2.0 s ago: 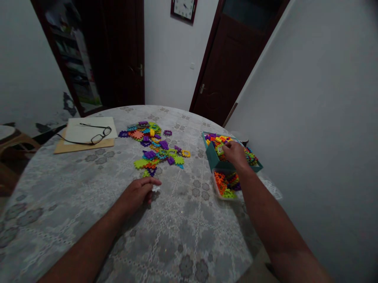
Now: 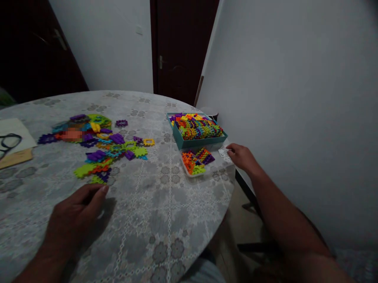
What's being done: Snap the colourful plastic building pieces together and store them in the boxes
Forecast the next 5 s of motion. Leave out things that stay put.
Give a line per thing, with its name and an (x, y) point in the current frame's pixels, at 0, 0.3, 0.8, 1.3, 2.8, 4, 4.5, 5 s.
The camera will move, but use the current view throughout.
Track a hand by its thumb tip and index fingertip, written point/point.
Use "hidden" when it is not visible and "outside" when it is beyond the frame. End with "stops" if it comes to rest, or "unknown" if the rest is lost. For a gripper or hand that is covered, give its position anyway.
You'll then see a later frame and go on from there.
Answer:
pile of colourful building pieces: (100, 145) (100, 145) (100, 145) (100, 145) (100, 145) (119, 150) stops
orange gear piece: (72, 135) (72, 135) (72, 135) (72, 135) (72, 135) hidden hidden (79, 162)
left hand: (108, 189)/(107, 191) (107, 190)/(104, 191) (106, 189)/(104, 189) (100, 188)/(100, 191) (97, 188)/(95, 178) (73, 121)/(61, 114) unknown
right hand: (228, 151)/(224, 149) (232, 155)/(229, 153) (235, 152)/(233, 152) (195, 190)/(188, 190) (132, 208)/(127, 209) (140, 201)/(126, 202) unknown

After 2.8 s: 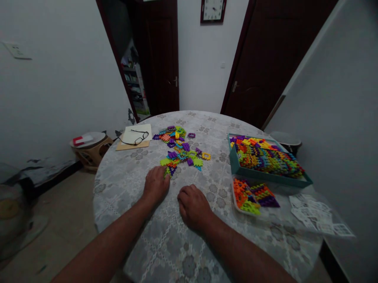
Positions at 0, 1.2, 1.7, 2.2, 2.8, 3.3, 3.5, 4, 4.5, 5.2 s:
pile of colourful building pieces: (178, 148) (184, 153) (184, 153) (184, 154) (186, 157) (189, 159) (190, 161) (187, 161) (187, 161) (188, 168)
purple square frame piece: (157, 137) (157, 137) (157, 137) (157, 137) (157, 137) (157, 137) (157, 137) (156, 140) (159, 149) (165, 162)
orange gear piece: (165, 138) hidden hidden (165, 154) (168, 171) (170, 183) (170, 188) stops
left hand: (168, 175)/(169, 168) (170, 128)/(166, 123) unknown

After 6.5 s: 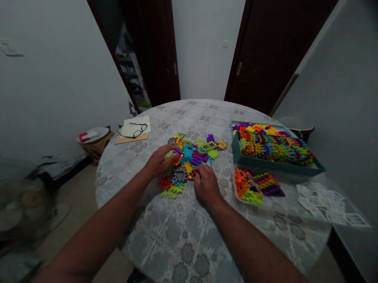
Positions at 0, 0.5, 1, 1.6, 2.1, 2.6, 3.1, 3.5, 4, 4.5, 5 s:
grey square frame piece: (180, 175) (180, 175) (185, 173) (185, 176) (184, 177) (183, 177) (185, 175) (178, 169) (172, 170) (178, 171) (251, 149)
stack of blue and grey square pieces: (178, 181) (179, 181) (178, 177) (175, 170) (172, 170) (166, 163) (171, 167) (174, 170) (171, 172) (176, 173) (250, 152)
left hand: (177, 154)/(179, 149) (182, 187)/(178, 169) (182, 186)/(182, 168) (169, 173)/(174, 160) (167, 176)/(172, 168) (163, 166)/(165, 161) (166, 172)/(169, 165) (169, 175)/(172, 163) (167, 172)/(172, 167) (171, 176)/(174, 171) (167, 171)/(169, 173)
right hand: (197, 173)/(192, 172) (193, 175)/(190, 170) (190, 177)/(188, 173) (187, 179)/(186, 175) (176, 172)/(173, 165) (184, 176)/(186, 173) (185, 179)/(186, 170) (185, 172)/(182, 170) (176, 177)/(170, 171) (176, 178)/(175, 171) (254, 152)/(252, 145)

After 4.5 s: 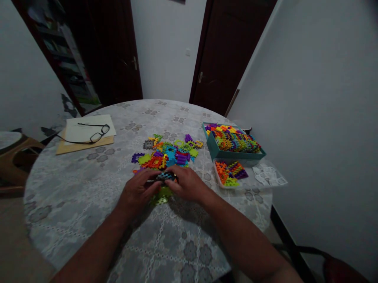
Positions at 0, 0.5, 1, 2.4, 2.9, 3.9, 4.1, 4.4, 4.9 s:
grey square frame piece: (165, 175) (226, 145) (224, 148) hidden hidden hidden hidden hidden hidden
stack of blue and grey square pieces: (165, 178) (225, 147) (224, 150) hidden hidden hidden hidden hidden hidden
orange triangle piece: hidden (181, 179) (181, 179) (181, 179) (181, 178) (190, 167) (184, 176) (188, 177) (189, 177)
orange gear piece: (151, 191) (151, 191) (151, 191) (151, 191) (151, 191) (150, 177) (153, 179) stops
left hand: (161, 181)/(161, 175) (157, 177)/(157, 179) (155, 176)/(156, 178) (147, 173)/(149, 174) (146, 174)/(148, 173) (146, 174)/(148, 171) (147, 174)/(150, 173) (149, 175)/(151, 174) (162, 203)/(161, 201)
right hand: (166, 182)/(164, 175) (229, 147)/(226, 142) (223, 153)/(220, 150) (232, 150)/(226, 149) (185, 180)/(183, 174) (191, 169)/(190, 172) (185, 178)/(184, 179) (187, 182)/(187, 176) (189, 183)/(191, 179)

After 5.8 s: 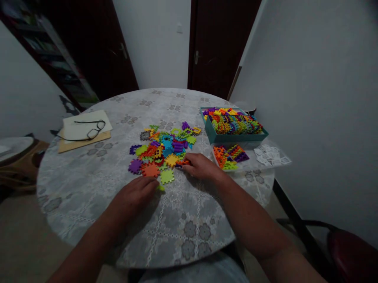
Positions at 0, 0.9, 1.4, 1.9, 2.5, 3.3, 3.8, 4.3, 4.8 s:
lime green triangle piece: (160, 188) (179, 174) (180, 175) (179, 175) (223, 147) (243, 161) (242, 163) hidden hidden
orange triangle piece: (183, 163) (185, 170) (182, 171) (179, 173) (222, 150) (243, 158) hidden hidden hidden
purple gear piece: (136, 166) (136, 166) (136, 166) (136, 166) hidden hidden hidden (138, 165) (128, 169)
left hand: (150, 190)/(160, 187) (174, 178)/(176, 172) (174, 180)/(174, 174) (178, 179)/(175, 179) (143, 160)/(145, 160) (145, 160)/(147, 161) (139, 158)/(140, 159) (146, 163)/(144, 161) (163, 179)/(162, 171)
right hand: (184, 166)/(185, 168) (187, 171)/(185, 171) (186, 171)/(180, 171) (182, 178)/(178, 175) (230, 151)/(227, 146) (251, 162)/(247, 158) (250, 160)/(251, 161) (187, 173)/(185, 169) (174, 164)/(172, 164)

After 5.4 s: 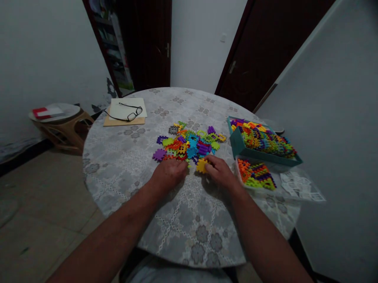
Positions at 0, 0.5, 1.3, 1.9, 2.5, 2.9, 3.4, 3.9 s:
yellow gear piece: (201, 166) (190, 172) stops
left hand: (183, 171)/(183, 172) (189, 170)/(191, 168) (189, 179)/(195, 173) (189, 177)/(191, 173) (186, 174)/(195, 162) (188, 175)/(196, 162) (188, 175)/(195, 161) (187, 174)/(193, 159)
right hand: (207, 166)/(202, 167) (193, 172)/(192, 168) (206, 162)/(206, 158) (201, 164)/(200, 166) (201, 164)/(195, 162) (205, 162)/(202, 160) (208, 156)/(204, 157) (198, 167)/(195, 168)

